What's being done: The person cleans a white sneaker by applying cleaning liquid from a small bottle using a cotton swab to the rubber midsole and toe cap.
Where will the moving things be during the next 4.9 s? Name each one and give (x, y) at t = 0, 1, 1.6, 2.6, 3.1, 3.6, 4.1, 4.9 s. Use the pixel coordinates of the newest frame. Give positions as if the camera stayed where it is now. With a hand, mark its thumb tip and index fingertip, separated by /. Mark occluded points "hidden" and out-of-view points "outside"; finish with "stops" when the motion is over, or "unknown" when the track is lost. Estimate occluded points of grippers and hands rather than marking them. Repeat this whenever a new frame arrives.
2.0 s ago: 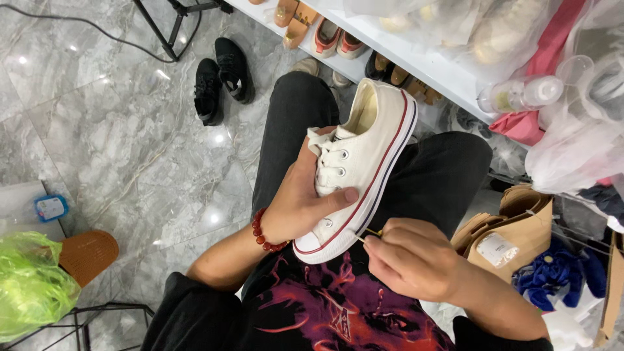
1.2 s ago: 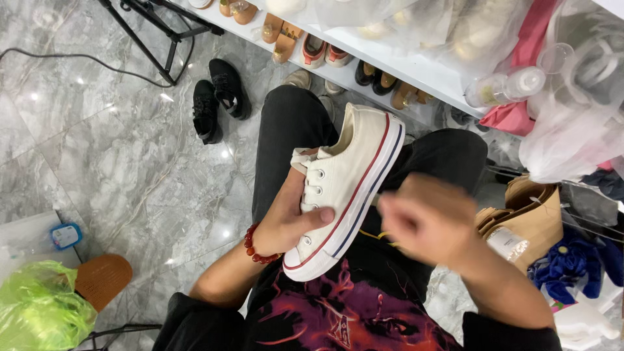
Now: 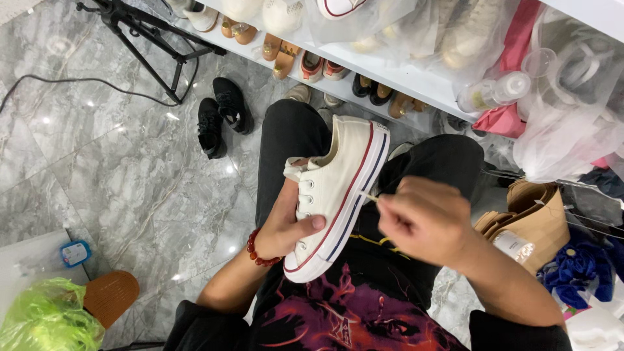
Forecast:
white canvas sneaker: (337, 197) (339, 206) (342, 213) (347, 211) (321, 154) (328, 132) (328, 130) (324, 127)
cotton swab: (371, 198) (387, 203) (406, 195) (412, 178) (365, 239) (376, 206) (348, 209) (348, 193)
left hand: (322, 221)/(319, 164) (321, 240)/(324, 171) (317, 251)/(323, 182) (309, 215)/(314, 188) (313, 199)/(301, 143) (327, 209)/(299, 129) (333, 206)/(296, 136) (338, 198)/(298, 138)
right hand: (373, 210)/(387, 219) (390, 206)/(399, 206) (409, 193)/(419, 198) (370, 242)/(388, 181) (349, 220)/(345, 224) (377, 208)/(377, 203) (354, 200)/(351, 198) (350, 194)/(353, 194)

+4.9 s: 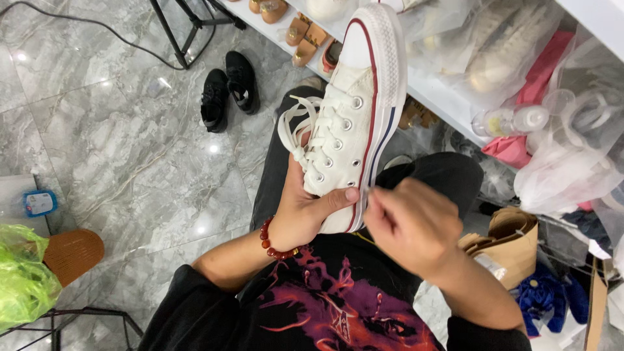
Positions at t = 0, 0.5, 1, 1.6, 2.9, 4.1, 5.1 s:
white canvas sneaker: (353, 122) (358, 140) (363, 145) (354, 144) (357, 162) (368, 163) (363, 169)
cotton swab: (371, 192) (364, 227) (358, 237) (362, 224) (376, 216) (380, 220) (379, 214)
left hand: (354, 195)/(321, 129) (347, 195)/(326, 134) (354, 194)/(335, 132) (353, 177)/(334, 130) (344, 216)/(334, 149) (356, 224)/(341, 152) (353, 218)/(340, 156)
right hand: (371, 194)/(377, 194) (369, 223)/(376, 219) (370, 235)/(371, 236) (365, 227)/(365, 221) (380, 212)/(392, 209) (382, 219)/(389, 214) (378, 222)/(381, 217)

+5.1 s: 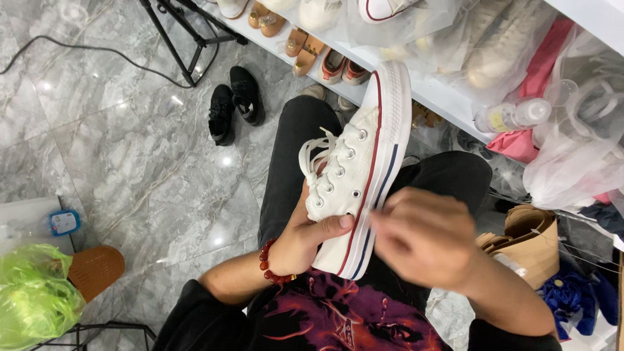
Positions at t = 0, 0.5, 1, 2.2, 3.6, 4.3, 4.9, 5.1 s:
white canvas sneaker: (359, 171) (355, 173) (359, 174) (368, 177) (360, 185) (357, 183) (365, 177) (366, 174)
cotton swab: (372, 214) (378, 207) (390, 190) (405, 192) (416, 192) (404, 172) (376, 226) (379, 237)
left hand: (349, 220)/(338, 158) (347, 219)/(336, 161) (350, 221)/(340, 162) (362, 237)/(344, 164) (348, 228)/(348, 166) (342, 220)/(362, 172) (345, 217)/(355, 160) (349, 215)/(353, 154)
right hand: (373, 223)/(374, 218) (376, 218)/(382, 222) (392, 196)/(394, 200) (408, 189)/(417, 193) (414, 186)/(423, 189) (403, 174)/(414, 177) (383, 223)/(392, 229) (384, 232)/(393, 236)

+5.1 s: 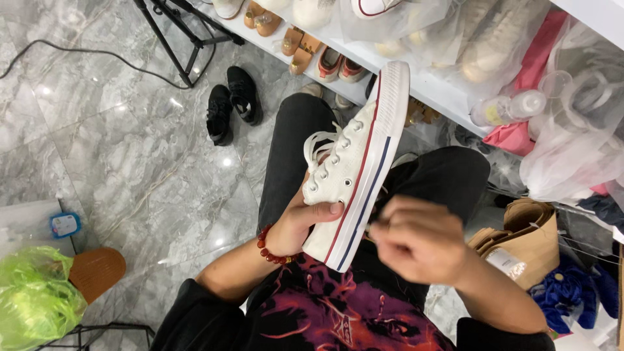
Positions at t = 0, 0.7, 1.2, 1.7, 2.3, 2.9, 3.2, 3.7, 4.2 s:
white canvas sneaker: (356, 166) (354, 143) (362, 129) (383, 143) (379, 143) (359, 127) (352, 122) (318, 115) (310, 114)
cotton swab: (370, 228) (358, 252) (438, 158) hidden hidden (435, 157) (435, 165) (437, 234) (420, 286)
left hand: (340, 208)/(343, 147) (341, 199)/(329, 132) (349, 190)/(311, 130) (369, 211)/(348, 152) (348, 174)/(368, 146) (337, 165)/(348, 129) (336, 180)/(335, 138) (303, 177)/(317, 138) (284, 169)/(336, 137)
right hand: (375, 223)/(383, 227) (367, 253)/(372, 252) (428, 169)/(431, 148) (419, 149)/(440, 95) (414, 132)/(429, 82) (398, 164)/(442, 135) (397, 171)/(443, 142) (399, 236)/(433, 227) (388, 281)/(410, 288)

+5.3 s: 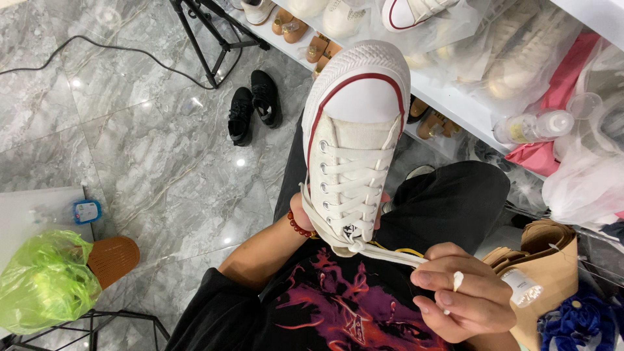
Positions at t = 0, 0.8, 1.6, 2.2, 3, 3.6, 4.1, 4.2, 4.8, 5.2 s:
white canvas sneaker: (354, 146) (368, 152) (366, 165) (366, 173) (336, 117) (324, 132) (299, 168) (294, 169) (273, 178) (306, 144)
cotton swab: (453, 292) (398, 262) (383, 285) (444, 184) (426, 167) (388, 151) (390, 170) (410, 164) (446, 181) (459, 151)
left hand: (326, 189)/(381, 166) (344, 195)/(375, 165) (351, 202)/(389, 171) (353, 196)/(391, 163) (323, 173)/(318, 131) (320, 184)/(313, 149) (303, 197)/(294, 171) (297, 199)/(286, 173) (295, 229)/(280, 189) (304, 194)/(309, 158)
right hand: (418, 294)/(445, 291) (363, 267)/(374, 267) (350, 301)/(365, 295) (386, 201)/(446, 158) (389, 181)/(420, 144) (369, 170)/(377, 130) (367, 185)/(365, 160) (383, 180)/(383, 153) (429, 179)/(414, 156) (482, 152)/(454, 141)

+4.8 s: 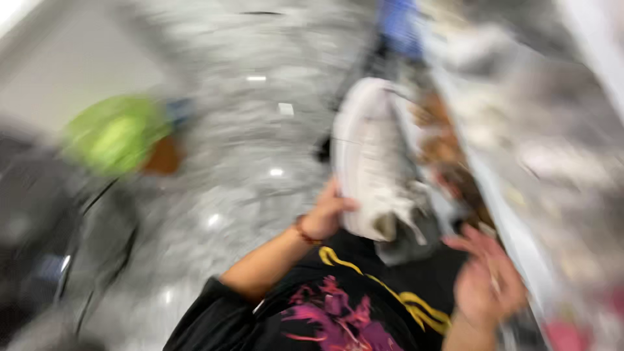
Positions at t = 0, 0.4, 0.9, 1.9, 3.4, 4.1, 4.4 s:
white canvas sneaker: (372, 161) (409, 164) (463, 199) (481, 207) (487, 233) (494, 234) (459, 218)
cotton swab: (492, 278) (516, 272) (493, 324) hidden (608, 263) stops
left hand: (354, 204)/(364, 173) (380, 190)/(397, 176) (430, 207)/(445, 207) (436, 209)/(460, 218) (455, 226)/(479, 215) (463, 198)/(474, 185) (454, 194)/(480, 199)
right hand: (485, 261)/(488, 237) (534, 288)/(518, 262) (503, 325)/(495, 313) (477, 257)/(500, 250) (494, 263)/(507, 260) (489, 281)/(500, 278) (454, 277)/(465, 263)

